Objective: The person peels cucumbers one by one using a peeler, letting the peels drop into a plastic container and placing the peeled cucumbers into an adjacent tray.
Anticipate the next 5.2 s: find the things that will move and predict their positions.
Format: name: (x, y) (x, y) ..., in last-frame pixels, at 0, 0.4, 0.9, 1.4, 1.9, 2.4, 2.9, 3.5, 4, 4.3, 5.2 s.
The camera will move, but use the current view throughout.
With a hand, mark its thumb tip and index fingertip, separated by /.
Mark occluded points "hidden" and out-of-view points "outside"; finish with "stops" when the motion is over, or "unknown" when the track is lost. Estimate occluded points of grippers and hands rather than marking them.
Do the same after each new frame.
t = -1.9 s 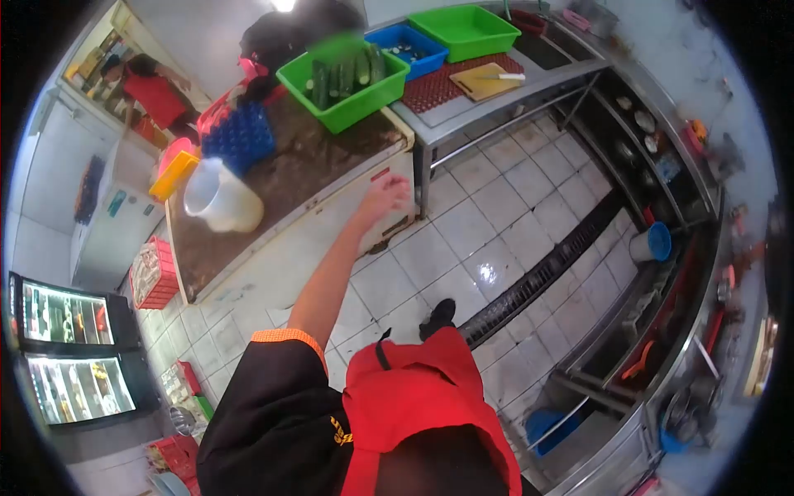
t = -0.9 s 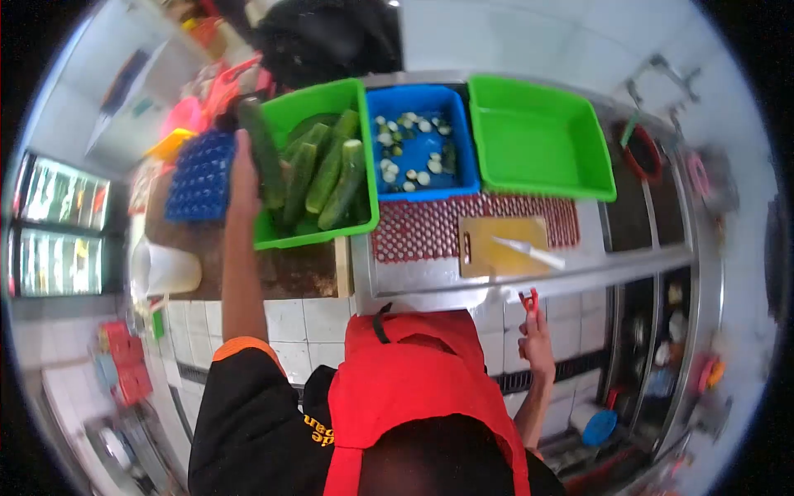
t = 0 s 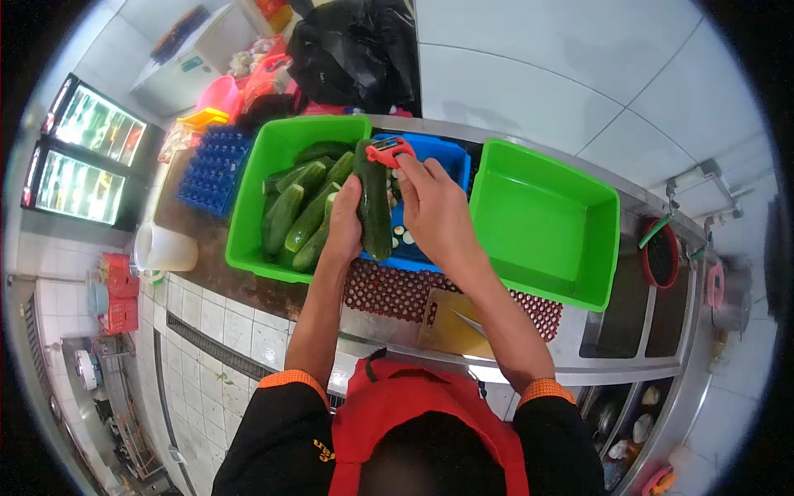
red vegetable peeler: (390, 151) (375, 232) (365, 135) (370, 229) (356, 189) (356, 176) (361, 135) (356, 147) (363, 141) (359, 130) (349, 190)
cucumber: (373, 201) (330, 158) (360, 192) (322, 162) (342, 170) (350, 165) (356, 189) (355, 178) (351, 184) (349, 189) (330, 163)
left hand: (353, 175)/(380, 175) (295, 147)/(325, 136) (338, 155)/(368, 164) (289, 144)/(323, 145) (316, 147)/(348, 148) (324, 140)/(351, 138) (336, 148)/(365, 160) (328, 143)/(357, 146) (328, 143)/(361, 155) (333, 143)/(362, 156) (302, 132)/(334, 136)
right hand: (405, 177)/(404, 161) (392, 244)/(390, 231) (380, 153)/(378, 139) (384, 239)/(381, 231) (371, 201)/(369, 192) (370, 194)/(371, 188) (375, 150)/(376, 146) (370, 160)/(369, 157) (376, 158)/(377, 151) (369, 146)/(372, 137) (363, 207)/(363, 198)

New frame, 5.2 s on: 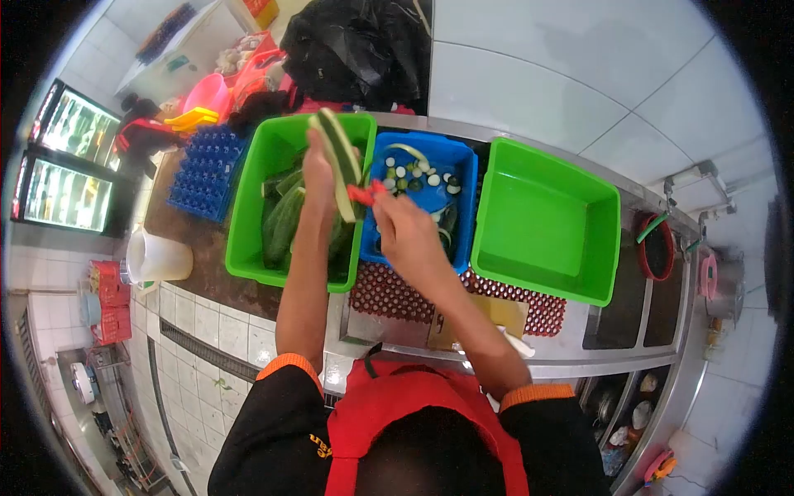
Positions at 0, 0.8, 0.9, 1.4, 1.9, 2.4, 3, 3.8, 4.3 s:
red vegetable peeler: (366, 193) (365, 130) (369, 129) (380, 168) (372, 213) (390, 145) (374, 142) (371, 175) (386, 139)
cucumber: (337, 164) (351, 182) (351, 177) (347, 167) (336, 164) (358, 179) (361, 199) (349, 173) (357, 175)
left hand: (308, 131)/(342, 135) (334, 140)/(362, 144) (336, 135)/(362, 136) (319, 135)/(350, 136) (306, 134)/(337, 133) (336, 130)/(371, 145) (351, 147)/(375, 154) (328, 127)/(356, 137) (330, 132)/(364, 136)
right hand: (381, 212)/(381, 202) (376, 150)/(376, 141) (379, 149)/(379, 139) (394, 184)/(392, 177) (384, 231)/(383, 224) (407, 163)/(405, 153) (393, 159)/(392, 148) (388, 189)/(386, 178) (404, 155)/(400, 143)

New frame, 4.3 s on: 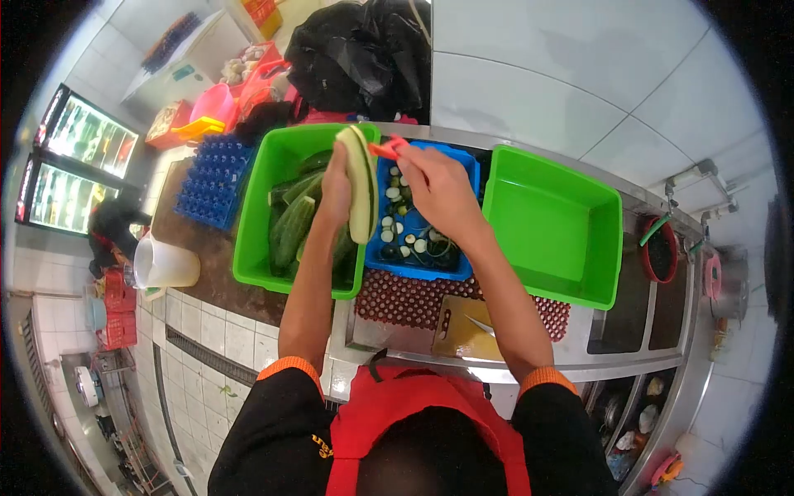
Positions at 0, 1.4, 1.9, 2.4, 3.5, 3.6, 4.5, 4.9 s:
red vegetable peeler: (388, 149) (400, 151) (391, 224) (359, 140) (403, 227) (415, 228) (405, 246) (441, 235)
cucumber: (361, 184) (374, 196) (338, 175) (355, 189) (355, 180) (364, 188) (356, 184) (366, 187)
left hand: (334, 142)/(367, 146) (370, 155)/(390, 163) (294, 150)/(327, 144) (330, 150)/(352, 140) (313, 150)/(344, 150) (325, 151)/(357, 155) (312, 153)/(340, 151) (341, 147)/(361, 152)
right hand: (406, 163)/(402, 152) (414, 166)/(415, 156) (407, 238)/(404, 230) (376, 162)/(374, 150) (416, 241)/(416, 235) (430, 226)/(428, 221) (415, 258)/(415, 248) (454, 223)/(450, 257)

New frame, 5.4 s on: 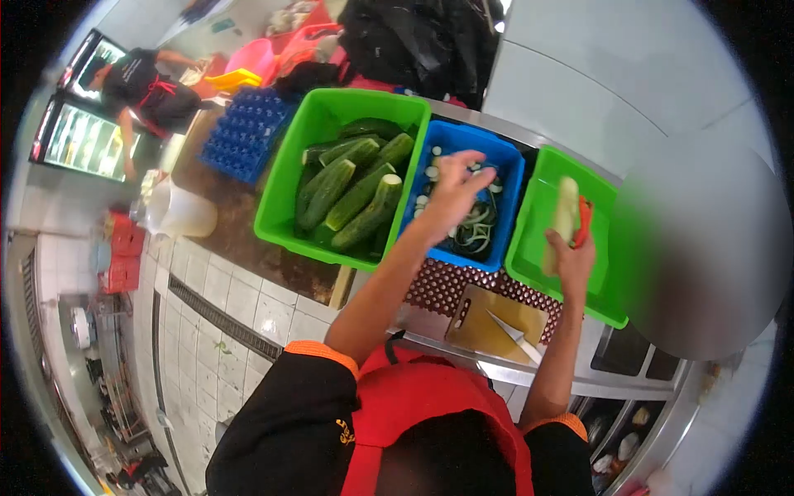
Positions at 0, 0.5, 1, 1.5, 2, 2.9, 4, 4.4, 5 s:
red vegetable peeler: (583, 219) (563, 201) (432, 124) (426, 188) (443, 115) (438, 110) (446, 122) (445, 132) (449, 152)
cucumber: (563, 223) (544, 246) stops
cucumber: (326, 195) (311, 169) (415, 180) (389, 141) (423, 161) (424, 159) (411, 175) (416, 179) (409, 145)
left hand: (488, 174)/(479, 161) (323, 167)/(311, 165) (386, 142)/(426, 153) (367, 117)/(395, 121) (403, 117)/(432, 137) (403, 117)/(427, 119) (415, 116)/(445, 120) (415, 122)/(441, 130) (374, 104)/(414, 112)
right hand: (549, 233)/(564, 222) (559, 210)/(564, 213) (450, 153)/(451, 133) (436, 208)/(435, 196) (461, 133)/(457, 123) (451, 126)/(449, 118) (461, 133)/(461, 121) (459, 148)/(460, 138) (467, 169)/(466, 158)

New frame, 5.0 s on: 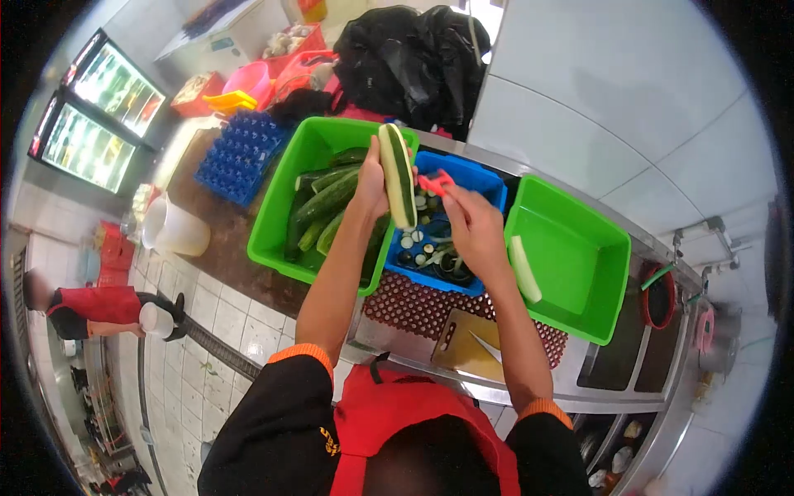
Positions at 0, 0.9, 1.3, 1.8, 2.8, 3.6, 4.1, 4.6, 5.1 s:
red vegetable peeler: (435, 184) (418, 218) (438, 196) (414, 239) (443, 197) (426, 152) (420, 165) (418, 229) (421, 143)
cucumber: (398, 176) (384, 180) (377, 162) (374, 165) (401, 189) (394, 195) (393, 191) (363, 159) (407, 194)
left hand: (366, 136)/(403, 144) (353, 150)/(381, 155) (343, 133)/(378, 135) (336, 140)/(371, 136) (377, 143)/(408, 158) (391, 145)/(412, 153) (387, 140)/(410, 152) (322, 151)/(353, 136) (384, 142)/(418, 151)
right hand: (451, 199)/(451, 189) (431, 234)/(430, 225) (452, 211)/(450, 203) (431, 242)/(431, 237) (458, 212)/(457, 205) (440, 169)/(440, 159) (433, 184)/(433, 170) (432, 241)/(429, 229) (435, 158)/(435, 153)

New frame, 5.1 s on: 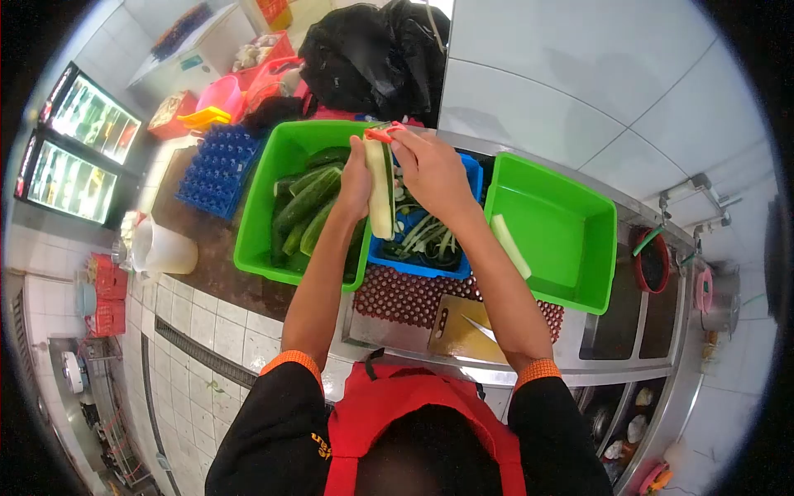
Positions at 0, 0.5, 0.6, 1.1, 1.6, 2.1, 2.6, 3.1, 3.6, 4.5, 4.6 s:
red vegetable peeler: (385, 133) (413, 211) (419, 195) (392, 194) (425, 178) (417, 162) (417, 170) (406, 183) (388, 203) (416, 216) (423, 192)
cucumber: (380, 185) (356, 167) (358, 167) (364, 171) (387, 192) (391, 206) (395, 203) (369, 182) (363, 180) (367, 178) (374, 184)
left hand: (351, 137)/(386, 142) (310, 144)/(346, 143) (313, 137)/(348, 141) (331, 136)/(360, 139) (369, 152)/(395, 165) (388, 167)/(408, 177) (386, 159)/(406, 167) (345, 147)/(377, 152) (338, 149)/(364, 153) (339, 145)/(370, 151) (352, 150)/(383, 159)
right hand: (399, 145)/(400, 140) (422, 225)/(421, 217) (431, 207)/(430, 198) (404, 209)/(400, 201) (439, 192)/(437, 184) (430, 177)/(429, 167) (424, 188)/(423, 180) (420, 199)/(419, 187) (400, 216)/(399, 211) (428, 230)/(427, 224) (434, 208)/(433, 200)

